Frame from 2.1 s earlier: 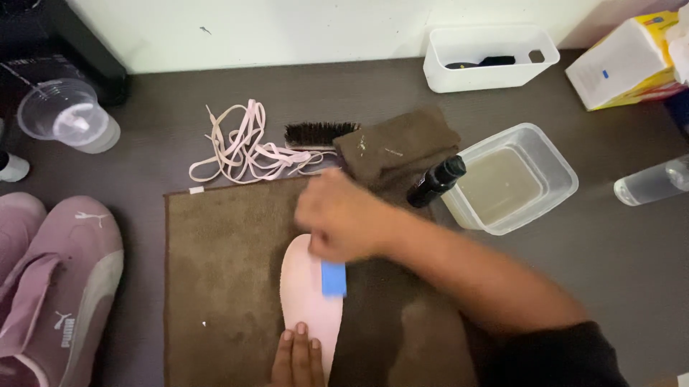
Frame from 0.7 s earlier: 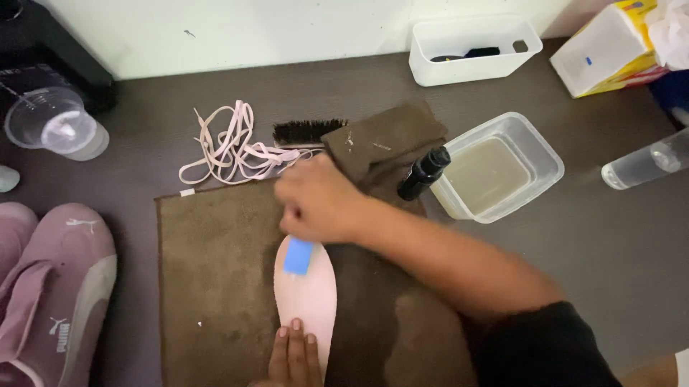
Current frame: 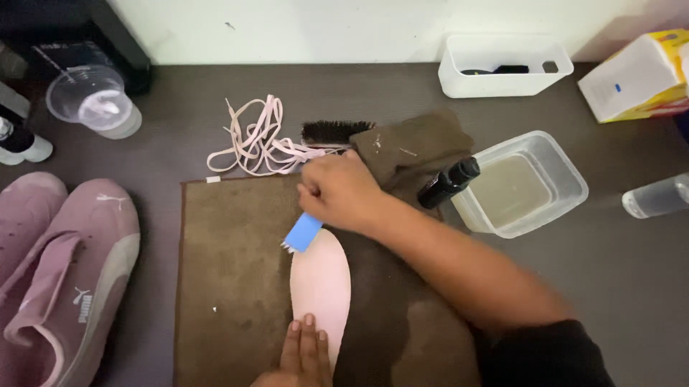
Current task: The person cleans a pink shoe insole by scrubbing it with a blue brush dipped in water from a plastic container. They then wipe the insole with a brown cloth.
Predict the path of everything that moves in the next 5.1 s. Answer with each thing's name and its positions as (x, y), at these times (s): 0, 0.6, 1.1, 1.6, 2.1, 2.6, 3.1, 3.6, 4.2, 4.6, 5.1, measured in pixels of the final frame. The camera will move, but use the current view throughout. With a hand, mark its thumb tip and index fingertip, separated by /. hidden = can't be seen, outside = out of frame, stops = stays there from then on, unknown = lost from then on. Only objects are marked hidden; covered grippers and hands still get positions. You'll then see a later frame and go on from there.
blue scrub brush with red handle: (306, 228) (293, 281) (301, 238) (289, 304) (300, 252) (291, 263) (290, 296) (302, 237) (295, 287) (304, 263) (310, 236)
right hand: (305, 192)/(318, 193) (284, 245)/(286, 255) (299, 199)/(313, 203) (275, 261)/(294, 265) (295, 213)/(311, 220) (290, 225)/(298, 231) (278, 251)/(298, 258) (302, 198)/(317, 202) (288, 247)/(291, 255) (297, 223)/(307, 229) (312, 196)/(320, 200)

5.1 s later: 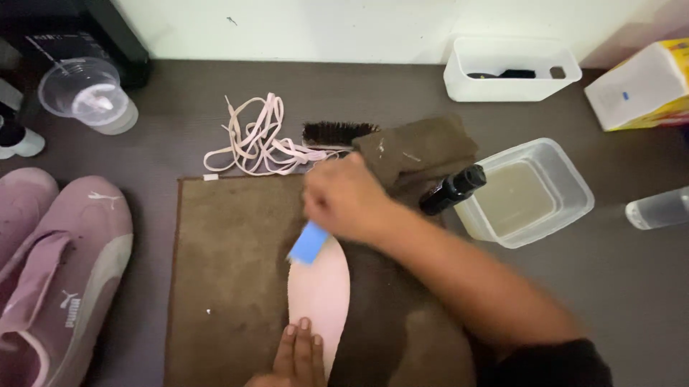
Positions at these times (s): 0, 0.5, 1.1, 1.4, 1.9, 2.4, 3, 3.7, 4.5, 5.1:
blue scrub brush with red handle: (311, 239) (298, 305) (309, 237) (310, 238) (300, 284) (300, 267) (288, 288) (291, 272) (284, 311) (296, 276)
left hand: (307, 348)/(317, 335) (313, 345)/(318, 338) (308, 346)/(320, 330) (313, 343)/(320, 332) (307, 344)/(315, 331) (310, 343)/(319, 334) (312, 344)/(318, 336) (309, 341)/(317, 337) (315, 334)/(303, 323) (310, 345)/(321, 330)
right hand: (315, 198)/(323, 202) (279, 261)/(295, 262) (309, 195)/(321, 199) (306, 196)/(321, 201) (297, 235)/(298, 252) (296, 229)/(302, 235) (288, 248)/(291, 253) (295, 231)/(296, 239) (271, 264)/(288, 266) (284, 229)/(318, 231)

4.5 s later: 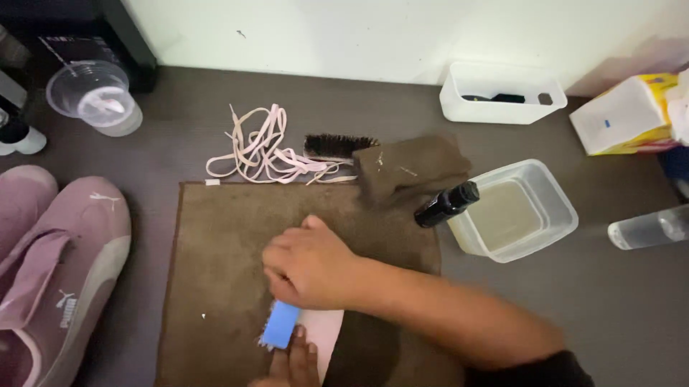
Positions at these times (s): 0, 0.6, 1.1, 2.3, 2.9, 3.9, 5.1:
blue scrub brush with red handle: (282, 318) (299, 282) (529, 216) (516, 214) (511, 216) (509, 219) (507, 224)
left hand: (308, 343)/(297, 332) (302, 355)/(313, 340) (307, 359)/(307, 333) (292, 261)/(304, 245) (290, 257)/(306, 249) (293, 267)/(305, 242) (294, 269)/(305, 240)
right hand: (271, 271)/(287, 273) (289, 236)/(321, 239) (550, 248)/(534, 212) (534, 238)/(532, 220) (531, 238)/(525, 218) (530, 235)/(520, 224) (529, 238)/(520, 227)

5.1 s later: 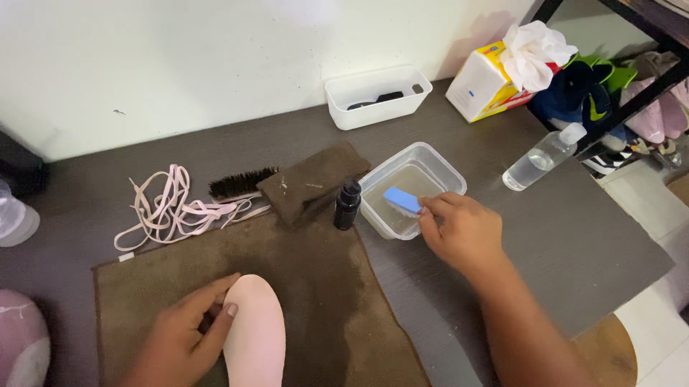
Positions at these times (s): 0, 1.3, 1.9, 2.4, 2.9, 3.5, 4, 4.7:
blue scrub brush with red handle: (408, 203) (407, 199) (414, 193) (416, 187) (414, 187) (422, 184) stops
right hand: (427, 209)/(420, 202) (425, 209)/(420, 199) (420, 205)/(425, 190) (428, 201)/(432, 188) (425, 202)/(430, 180) (428, 201)/(438, 175) (429, 202)/(462, 156) (431, 200)/(456, 159)

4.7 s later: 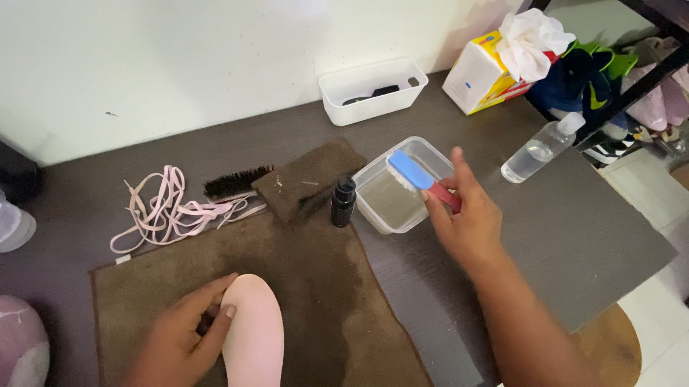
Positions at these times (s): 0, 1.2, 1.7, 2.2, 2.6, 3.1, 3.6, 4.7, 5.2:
blue scrub brush with red handle: (420, 177) (411, 180) (410, 182) (412, 181) (423, 171) (418, 175) (411, 182) (267, 318) (257, 291)
left hand: (228, 313)/(233, 278) (229, 313)/(234, 279) (229, 312)/(234, 279) (228, 312)/(233, 279) (229, 313)/(232, 278) (230, 313)/(234, 279) (229, 312)/(234, 277) (264, 374)/(237, 281) (266, 371)/(236, 277)
right hand: (426, 195)/(451, 153) (429, 195)/(427, 179) (428, 194)/(427, 183) (432, 193)/(434, 184) (435, 191)/(438, 181) (432, 194)/(435, 184) (430, 196)/(432, 189) (249, 286)/(272, 277) (238, 260)/(245, 258)

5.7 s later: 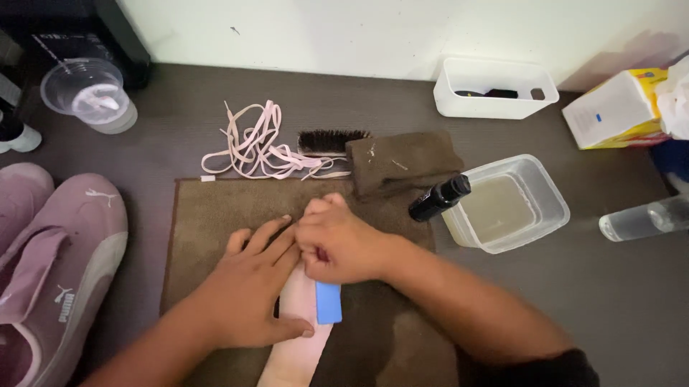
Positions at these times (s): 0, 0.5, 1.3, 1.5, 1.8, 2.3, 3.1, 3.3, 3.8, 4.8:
blue scrub brush with red handle: (328, 296) (336, 264) (340, 316) (338, 272) (336, 264) (329, 305) (326, 247) (323, 296) (319, 261) (312, 264)
left hand: (313, 334)/(307, 244) (312, 333)/(305, 238) (312, 332)/(298, 246) (313, 330)/(297, 247) (312, 332)/(298, 247) (312, 331)/(298, 245) (312, 330)/(300, 245) (309, 331)/(298, 246) (306, 333)/(297, 249) (292, 338)/(290, 262)
right hand: (314, 246)/(319, 250) (322, 229)/(333, 229) (317, 267)/(326, 264) (326, 236)/(338, 236) (324, 229)/(334, 230) (314, 256)/(322, 255) (318, 214)/(324, 221) (308, 249)/(318, 253) (312, 223)/(321, 226) (306, 223)/(315, 229)

